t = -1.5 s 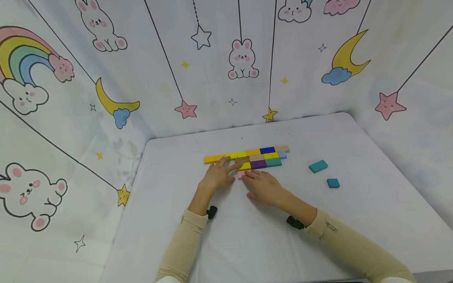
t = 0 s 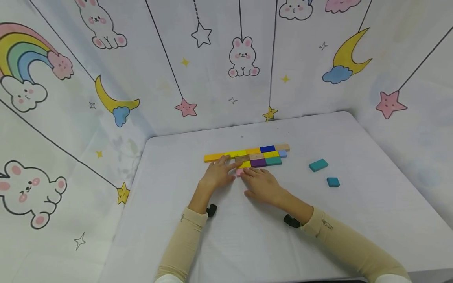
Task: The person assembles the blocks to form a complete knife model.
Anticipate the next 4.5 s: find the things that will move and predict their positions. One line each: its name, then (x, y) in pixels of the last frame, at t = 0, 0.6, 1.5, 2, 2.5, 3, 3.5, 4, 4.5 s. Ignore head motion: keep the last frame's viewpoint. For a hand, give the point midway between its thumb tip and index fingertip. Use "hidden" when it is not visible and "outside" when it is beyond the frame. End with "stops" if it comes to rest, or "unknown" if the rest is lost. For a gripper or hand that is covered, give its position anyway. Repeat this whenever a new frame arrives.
long teal block: (319, 165) (319, 165) (319, 165) (319, 165) (319, 165) (319, 165) (317, 166) (308, 169) (302, 171)
right hand: (244, 185) (248, 184) (278, 173) (298, 171) (314, 169) (319, 175) (315, 176) (308, 181) (303, 182)

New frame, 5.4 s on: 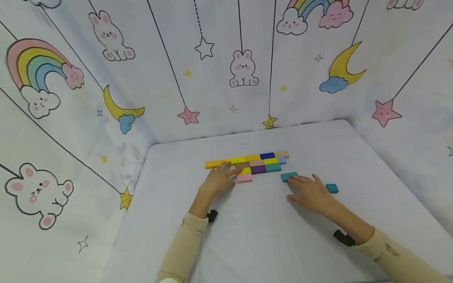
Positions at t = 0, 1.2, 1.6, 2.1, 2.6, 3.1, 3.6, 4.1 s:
long teal block: (290, 177) (275, 177) (271, 177) (268, 177) (264, 175) (261, 175) stops
right hand: (290, 189) (276, 190) (272, 190) (268, 190) (264, 189) (261, 189) stops

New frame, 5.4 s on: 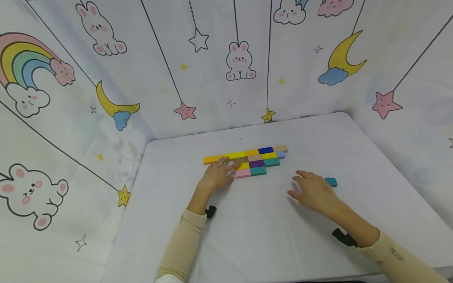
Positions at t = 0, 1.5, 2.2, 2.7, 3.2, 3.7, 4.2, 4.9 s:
small teal square block: (331, 182) (331, 182) (330, 180) (325, 179) (313, 178) (306, 177) (296, 176) (286, 174)
right hand: (293, 187) (324, 201) (324, 196) (318, 195) (308, 194) (300, 193) (292, 192) (281, 192)

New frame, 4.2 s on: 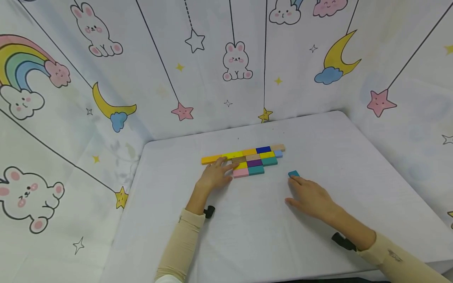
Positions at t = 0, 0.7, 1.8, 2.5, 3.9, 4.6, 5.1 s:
small teal square block: (294, 175) (283, 173) (271, 169) stops
right hand: (290, 191) (279, 191) (267, 182) (265, 179) (262, 187) stops

